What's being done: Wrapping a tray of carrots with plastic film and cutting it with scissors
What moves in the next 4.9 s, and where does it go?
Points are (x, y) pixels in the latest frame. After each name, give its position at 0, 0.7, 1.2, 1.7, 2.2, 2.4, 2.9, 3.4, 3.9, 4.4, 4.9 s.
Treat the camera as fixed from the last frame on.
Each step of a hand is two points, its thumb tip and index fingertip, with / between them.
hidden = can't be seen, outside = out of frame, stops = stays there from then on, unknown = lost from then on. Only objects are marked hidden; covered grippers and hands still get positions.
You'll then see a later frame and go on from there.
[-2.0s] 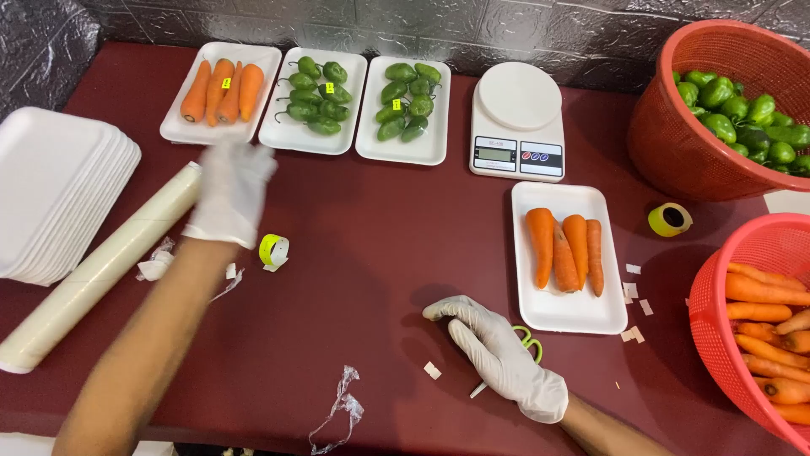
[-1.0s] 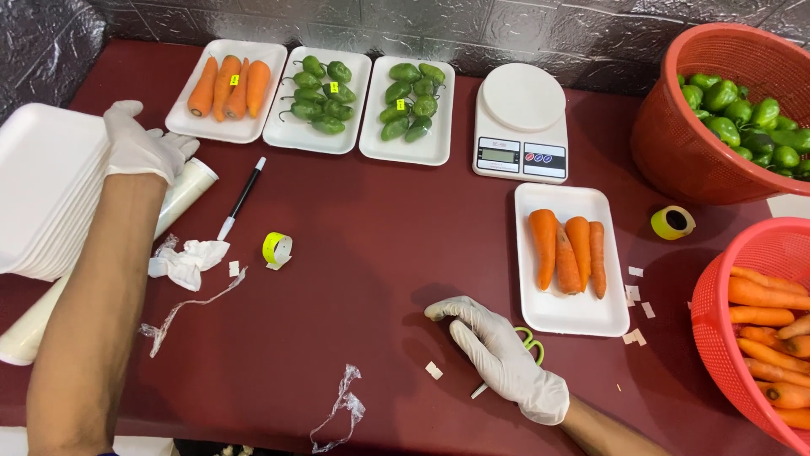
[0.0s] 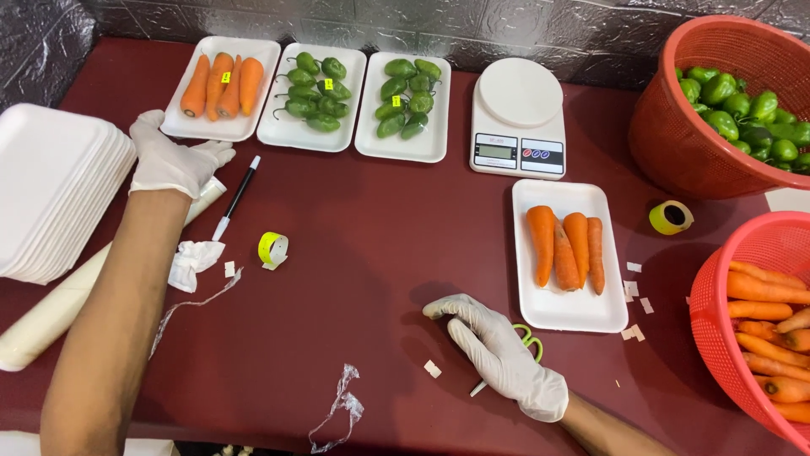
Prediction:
unlabelled tray of carrots: (567, 255) (567, 255) (567, 255) (567, 255) (567, 255) (567, 255) (567, 255) (567, 255) (572, 257) (584, 260) (603, 261)
black marker with white ends: (237, 198) (237, 198) (241, 201) (288, 195) (289, 193) (280, 194) (268, 189) (261, 192) stops
left hand: (178, 109)/(204, 62) (164, 111)/(205, 86) (195, 94)/(224, 88) (201, 114)/(206, 117) (306, 219)/(295, 185) (291, 221)/(291, 181) (259, 218)/(273, 191) (273, 216)/(274, 194) (301, 225)/(304, 207) (299, 224)/(302, 207) (324, 258)/(343, 235)
right hand: (451, 321)/(428, 316) (452, 321)/(428, 315) (453, 322)/(428, 314) (453, 323)/(429, 316) (441, 341)/(429, 334) (452, 324)/(442, 317) (474, 294)/(466, 276) (552, 273)/(573, 236) (498, 306)/(489, 284) (522, 283)/(518, 255) (510, 322)/(502, 291)

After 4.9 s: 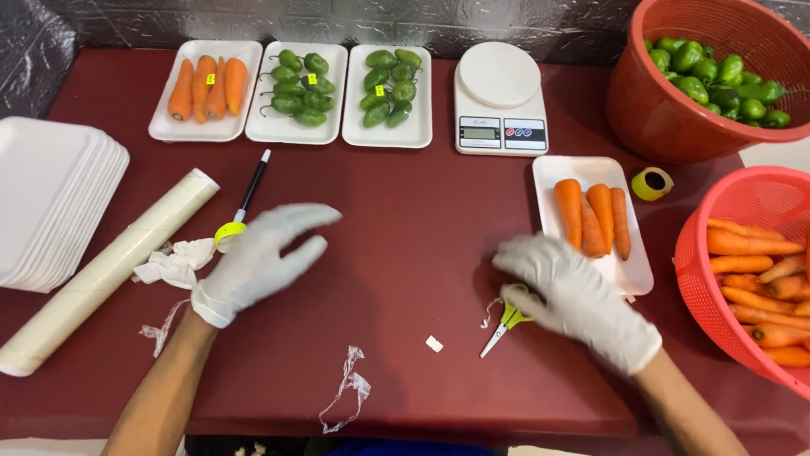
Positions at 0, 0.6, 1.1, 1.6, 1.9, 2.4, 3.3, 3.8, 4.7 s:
roll of plastic film: (110, 270) (110, 270) (110, 270) (110, 270) (110, 270) (110, 270) (102, 260) (48, 263) (402, 228)
green-handled scissors: (506, 320) (533, 328) (562, 334) stops
small white paper scrap: (434, 343) (434, 343) (431, 346) (411, 404) stops
left hand: (319, 242)/(336, 219) outside/(336, 439) (228, 339)/(235, 309) outside outside unknown
right hand: (505, 291)/(494, 263) (531, 326)/(525, 333) (459, 343)/(432, 341) (436, 385)/(410, 372) (441, 377)/(427, 363) (453, 353)/(437, 329) (553, 329)/(515, 306) (533, 327)/(512, 302) (415, 158)/(404, 142)

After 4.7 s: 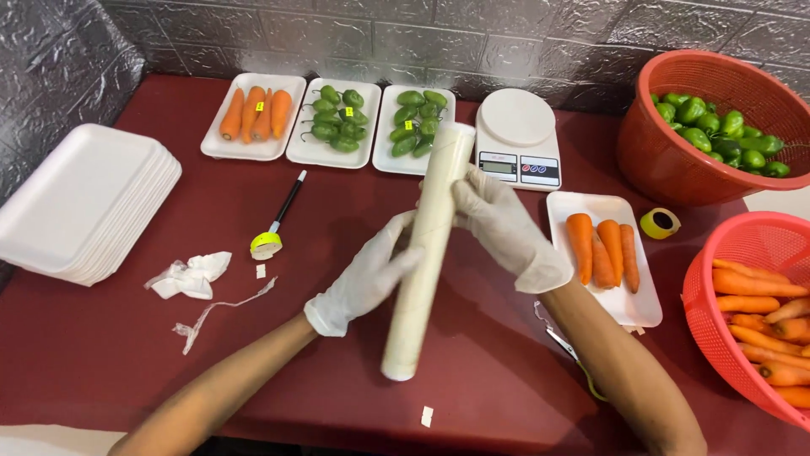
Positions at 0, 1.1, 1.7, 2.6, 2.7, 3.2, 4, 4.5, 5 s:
roll of plastic film: (428, 247) (437, 255) (433, 253) (435, 256) (435, 258) (433, 250) (422, 249) (414, 244) (408, 240)
left hand: (434, 259)/(426, 212) (421, 290)/(430, 235) (416, 289)/(430, 235) (416, 293)/(431, 239) (415, 294)/(430, 241) (417, 285)/(427, 232) (409, 276)/(420, 230) (400, 259)/(419, 227) (393, 254)/(418, 229)
right hand: (448, 183)/(437, 170) (502, 167)/(470, 139) (512, 164)/(470, 134) (497, 188)/(474, 141) (503, 189)/(476, 141) (471, 207)/(486, 117) (427, 219)/(438, 161) (413, 248)/(436, 166) (412, 255)/(417, 186)

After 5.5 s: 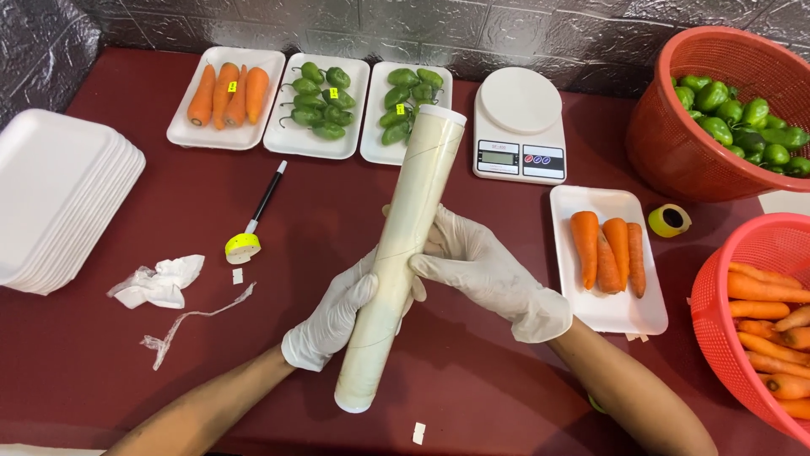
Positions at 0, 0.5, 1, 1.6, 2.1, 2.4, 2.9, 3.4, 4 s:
roll of plastic film: (399, 253) (389, 249) (374, 227) (387, 238) (392, 242) (369, 232) (364, 229) (296, 200) (404, 284)
left hand: (379, 271)/(411, 241) (379, 268)/(401, 239) (356, 255)/(375, 209) (367, 263)/(382, 220) (378, 264)/(392, 225) (355, 248)/(371, 219) (343, 243)/(360, 213) (329, 240)/(333, 189) (390, 270)/(405, 243)
right hand: (402, 282)/(401, 194) (381, 300)/(397, 196) (361, 306)/(365, 232) (377, 291)/(368, 268) (385, 272)/(378, 282) (363, 306)/(360, 251) (362, 334)/(370, 238) (424, 215)/(380, 230) (483, 174)/(469, 150)

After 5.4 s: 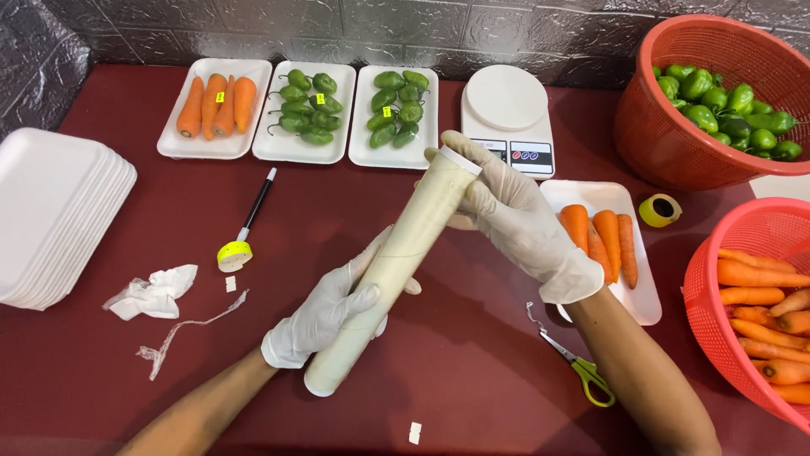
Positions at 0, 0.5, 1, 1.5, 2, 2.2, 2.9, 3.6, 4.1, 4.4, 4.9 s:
roll of plastic film: (391, 270) (392, 269) (388, 268) (386, 267) (380, 265) (384, 266) (374, 263) (357, 248) (318, 230) (307, 229) (375, 250)
left hand: (382, 288)/(395, 223) (385, 289)/(398, 224) (382, 283)/(394, 221) (377, 276)/(390, 221) (373, 264)/(389, 213) (377, 268)/(391, 216) (358, 257)/(385, 217) (337, 249)/(369, 214) (306, 236)/(343, 222) (289, 226)/(333, 222) (358, 271)/(374, 214)
right hand: (473, 175)/(451, 132) (474, 185)/(452, 132) (440, 212)/(453, 128) (417, 221)/(445, 140) (399, 231)/(406, 175) (393, 248)/(402, 191) (376, 269)/(393, 189) (358, 296)/(374, 199) (347, 354)/(362, 259) (366, 360)/(353, 258) (454, 183)/(445, 187)

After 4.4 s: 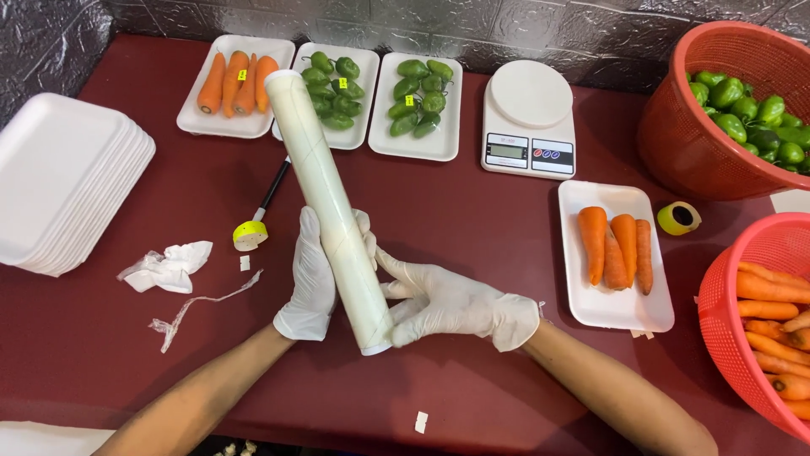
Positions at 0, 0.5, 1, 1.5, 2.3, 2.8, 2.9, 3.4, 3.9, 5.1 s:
roll of plastic film: (330, 213) (398, 238) (411, 245) (417, 248) (410, 251) (404, 244) (403, 244) (405, 246) (409, 250) (394, 267)
left hand: (311, 208)/(354, 208) (382, 257)/(398, 202) (398, 276)/(403, 209) (403, 281)/(406, 213) (394, 264)/(416, 210) (393, 250)/(406, 203) (393, 250)/(405, 202) (398, 252)/(408, 199) (403, 255)/(414, 202) (389, 244)/(424, 239)
right hand: (383, 347)/(373, 245) (486, 175)/(476, 179) (505, 171)/(501, 168) (509, 180)/(507, 191) (504, 170)/(511, 176) (495, 157)/(459, 166) (472, 173)/(440, 182) (465, 184)/(455, 189) (475, 181)/(465, 192) (483, 172)/(449, 186)

